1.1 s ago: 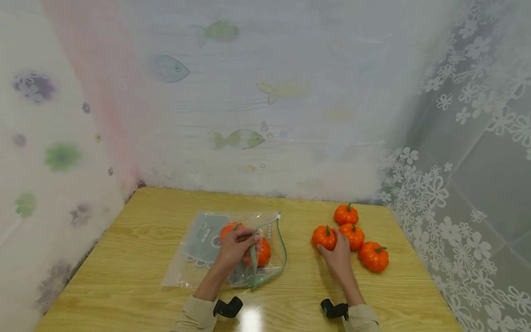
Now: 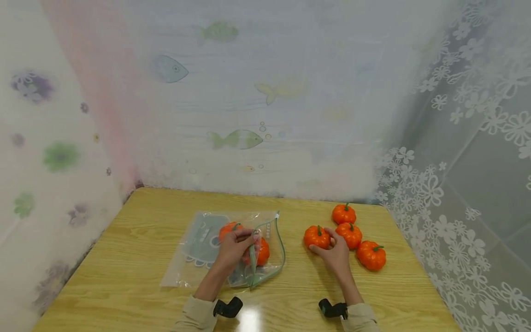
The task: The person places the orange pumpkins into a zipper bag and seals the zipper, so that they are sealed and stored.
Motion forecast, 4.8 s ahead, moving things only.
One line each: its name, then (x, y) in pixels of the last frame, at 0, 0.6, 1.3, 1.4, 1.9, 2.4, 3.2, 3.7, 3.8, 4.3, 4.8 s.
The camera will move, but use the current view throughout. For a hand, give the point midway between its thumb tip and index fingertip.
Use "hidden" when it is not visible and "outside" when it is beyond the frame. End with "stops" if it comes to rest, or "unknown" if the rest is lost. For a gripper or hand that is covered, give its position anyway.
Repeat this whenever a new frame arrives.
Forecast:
orange pumpkin: (231, 233) (231, 233) (231, 233) (231, 233) (231, 233) (230, 234) (226, 234) (223, 234) stops
orange pumpkin: (256, 252) (256, 252) (256, 252) (256, 252) (256, 252) (254, 251) (250, 250) (247, 249) (248, 249) (247, 249) (243, 247)
orange pumpkin: (317, 239) (302, 238) (286, 250) (284, 251) (277, 259) (276, 258) (275, 258) (273, 255) (272, 255) (271, 256) (268, 256)
right hand: (315, 236) (302, 238) (288, 249) (287, 251) (279, 258) (276, 258) (275, 257) (271, 255) (270, 256) (268, 256) (263, 254)

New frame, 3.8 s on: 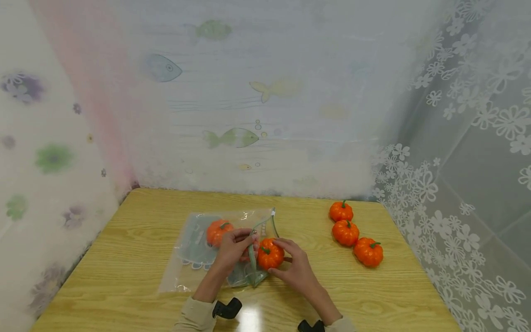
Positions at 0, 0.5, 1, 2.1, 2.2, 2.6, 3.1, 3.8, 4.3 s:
orange pumpkin: (220, 233) (220, 232) (216, 231) (212, 228) stops
orange pumpkin: (245, 248) (244, 248) (240, 246) (232, 240) stops
orange pumpkin: (270, 254) (268, 255) (265, 255) (258, 255) stops
right hand: (268, 255) (265, 255) (261, 253) (258, 251) (257, 250) (257, 249) (264, 245) (330, 223) (386, 238)

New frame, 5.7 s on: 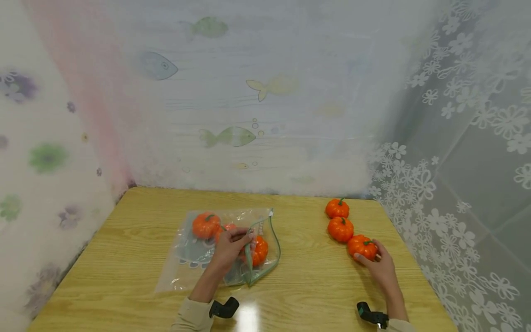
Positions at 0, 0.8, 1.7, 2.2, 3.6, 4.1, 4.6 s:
orange pumpkin: (207, 226) (207, 226) (207, 226) (207, 226) (194, 223) (191, 221) (190, 221)
orange pumpkin: (227, 237) (227, 237) (227, 237) (227, 237) (216, 235) (212, 234) (210, 234)
orange pumpkin: (362, 249) (364, 245) (324, 251) (294, 262) (264, 256) stops
right hand: (363, 245) (365, 242) (324, 250) (293, 260) (260, 255) (255, 256) (258, 252)

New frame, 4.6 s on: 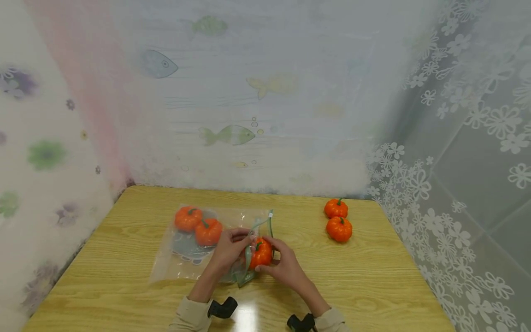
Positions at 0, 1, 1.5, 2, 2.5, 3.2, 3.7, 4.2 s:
orange pumpkin: (208, 232) (208, 233) (207, 235) (204, 238) (203, 240) (198, 242) (192, 244) (192, 245)
orange pumpkin: hidden hidden (237, 235) (233, 238) (231, 238) (227, 240) (222, 240) (221, 239)
right hand: (256, 251) (252, 257) (257, 248) (253, 250) (252, 253) (250, 251) (248, 249) (266, 244)

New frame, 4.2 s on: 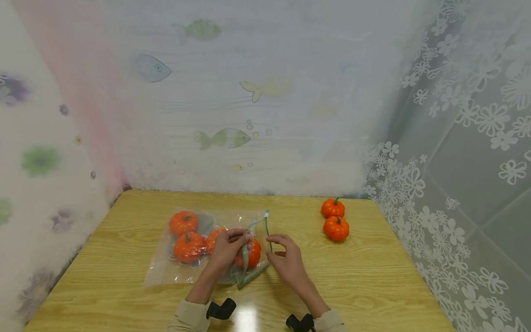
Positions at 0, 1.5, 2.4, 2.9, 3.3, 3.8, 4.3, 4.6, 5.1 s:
orange pumpkin: (336, 229) (336, 229) (337, 229) (336, 229) (334, 229) (332, 231) (329, 233) (323, 231) (310, 236)
right hand: (263, 245) (325, 239) (339, 227) (338, 226) (336, 226) (333, 230) (327, 230) (324, 228) (311, 233)

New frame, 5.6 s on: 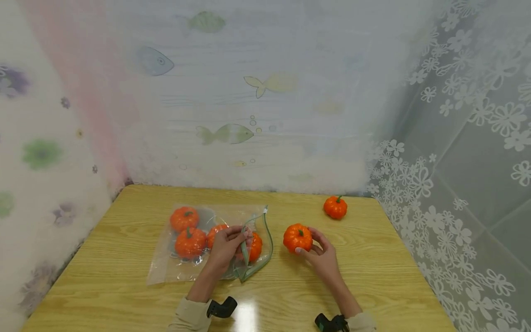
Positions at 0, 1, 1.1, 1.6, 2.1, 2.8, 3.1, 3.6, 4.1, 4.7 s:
orange pumpkin: (190, 243) (190, 246) (189, 245) (189, 252) stops
orange pumpkin: (220, 237) (218, 234) (218, 233) (215, 234) (213, 232) stops
orange pumpkin: (249, 246) (248, 243) (247, 242) (242, 236) (240, 233) stops
orange pumpkin: (298, 239) (267, 257) (266, 254) (265, 249) (262, 245) (257, 252) (257, 250) (255, 255) (255, 252) (251, 256)
right hand: (299, 238) (269, 254) (268, 252) (263, 247) (261, 243) (259, 248) (257, 246) (256, 250) stops

